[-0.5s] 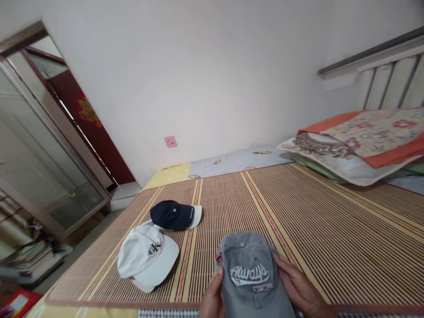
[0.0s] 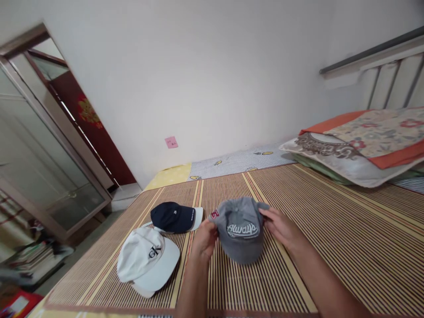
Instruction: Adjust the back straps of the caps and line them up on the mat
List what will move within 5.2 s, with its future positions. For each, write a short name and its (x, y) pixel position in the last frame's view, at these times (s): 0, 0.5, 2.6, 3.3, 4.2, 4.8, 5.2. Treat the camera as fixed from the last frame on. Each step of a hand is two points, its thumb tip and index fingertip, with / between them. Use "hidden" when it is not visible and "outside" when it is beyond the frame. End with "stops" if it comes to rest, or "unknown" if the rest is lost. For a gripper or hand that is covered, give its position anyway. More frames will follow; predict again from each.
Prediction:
gray baseball cap: (241, 229) (244, 235) (250, 252) (248, 251) (247, 246) stops
left hand: (221, 225)/(222, 217) (227, 240)/(227, 239) (245, 252)/(250, 256) (239, 254)/(237, 255) (222, 231)/(220, 232) (217, 231)/(215, 229) (239, 254)/(240, 244)

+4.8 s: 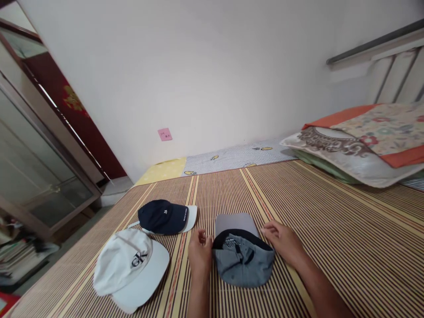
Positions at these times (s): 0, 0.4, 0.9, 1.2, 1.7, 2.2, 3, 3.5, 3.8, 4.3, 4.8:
gray baseball cap: (243, 251) (243, 253) (241, 251) (241, 249) (241, 245) (242, 242) (239, 249) stops
left hand: (212, 235)/(210, 233) (236, 262)/(237, 250) (226, 237)/(226, 239) (227, 234)/(226, 237) (231, 228)/(230, 232) (226, 231)/(225, 236) (223, 232)/(224, 237) (226, 231)/(226, 236) stops
right hand: (262, 229)/(263, 231) (249, 245)/(247, 242) (249, 246)/(245, 240) (251, 248)/(247, 243) (249, 250)/(243, 245) (243, 220)/(238, 210) (230, 233)/(231, 232) (236, 245)/(234, 245) (237, 239)/(240, 242) (232, 232)/(234, 234) (233, 230)/(235, 230)

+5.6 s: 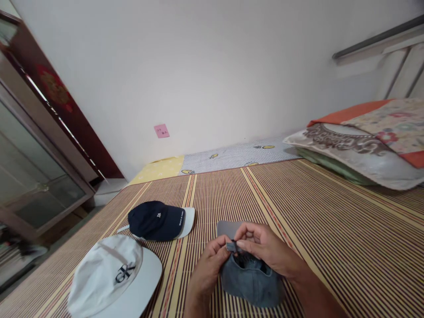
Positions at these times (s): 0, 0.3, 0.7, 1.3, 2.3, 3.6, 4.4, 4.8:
left hand: (234, 243)/(232, 254) (237, 246)/(235, 258) (237, 248)/(238, 259) (236, 250)/(234, 257) (244, 257)/(243, 260) (236, 245)/(238, 259) (235, 247)/(232, 259) (233, 247)/(231, 258)
right hand: (236, 244)/(238, 244) (238, 235)/(237, 244) (248, 253)/(248, 255) (243, 251)/(246, 248) (238, 255)/(238, 258) (250, 261)/(258, 259) (250, 258)/(257, 263) (252, 256)/(259, 263)

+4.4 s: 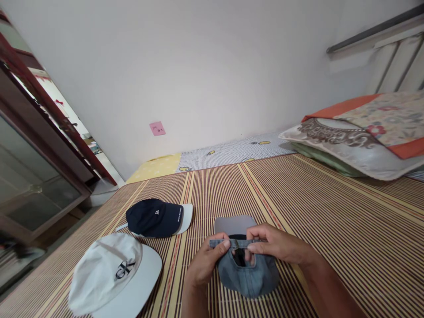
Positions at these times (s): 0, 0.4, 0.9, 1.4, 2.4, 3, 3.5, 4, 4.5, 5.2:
gray baseball cap: (245, 260) (246, 260) (246, 261) (247, 262) (249, 265) (251, 277) (249, 272) (242, 245) stops
left hand: (231, 240)/(229, 252) (229, 240)/(228, 251) (237, 251)/(233, 254) (234, 254)/(232, 256) (231, 249)/(231, 254) (233, 241)/(238, 249) (224, 262)/(218, 254) (222, 243)/(225, 235) (236, 261)/(233, 260) (240, 249)/(231, 250)
right hand: (246, 249)/(252, 254) (247, 247)/(254, 254) (245, 245)/(252, 252) (246, 248)/(252, 255) (250, 244)/(247, 247) (246, 254)/(243, 254) (260, 255)/(268, 250) (254, 216)/(251, 213) (250, 260)/(247, 263) (245, 239)/(239, 237)

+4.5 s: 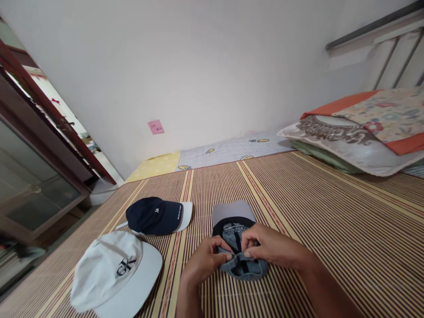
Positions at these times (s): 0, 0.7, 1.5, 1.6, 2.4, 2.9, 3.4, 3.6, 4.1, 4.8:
left hand: (235, 257)/(232, 255) (239, 245)/(231, 246) (244, 242)/(237, 250) (242, 241)/(236, 249) (242, 244)/(239, 243) (241, 239)/(237, 243) (247, 245)/(240, 241) (245, 242)/(239, 240) (248, 242)/(238, 238) (244, 241)/(241, 241)
right hand: (249, 255)/(246, 259) (244, 235)/(238, 233) (235, 245)/(234, 247) (237, 239)/(237, 242) (243, 233)/(245, 237) (248, 237)/(248, 238) (249, 235)/(249, 236) (248, 236)/(247, 236) (250, 235)/(247, 234) (247, 236)/(245, 238)

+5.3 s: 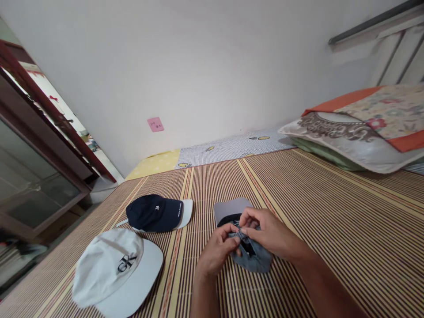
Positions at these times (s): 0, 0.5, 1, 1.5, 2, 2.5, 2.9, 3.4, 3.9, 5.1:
left hand: (242, 237)/(240, 237) (247, 237)/(240, 238) (248, 239)/(240, 237) (246, 234)/(235, 237) (241, 228)/(235, 234) (241, 227)/(236, 231) (238, 232)/(240, 234) (232, 228)/(228, 230) (233, 224)/(227, 228) (231, 227)/(227, 237)
right hand: (244, 228)/(242, 230) (246, 229)/(243, 230) (243, 230)/(240, 230) (242, 235)/(243, 234) (245, 227)/(246, 231) (237, 242)/(238, 243) (248, 213)/(241, 220) (245, 233)/(236, 228) (243, 230)/(239, 225) (244, 233)/(238, 229)

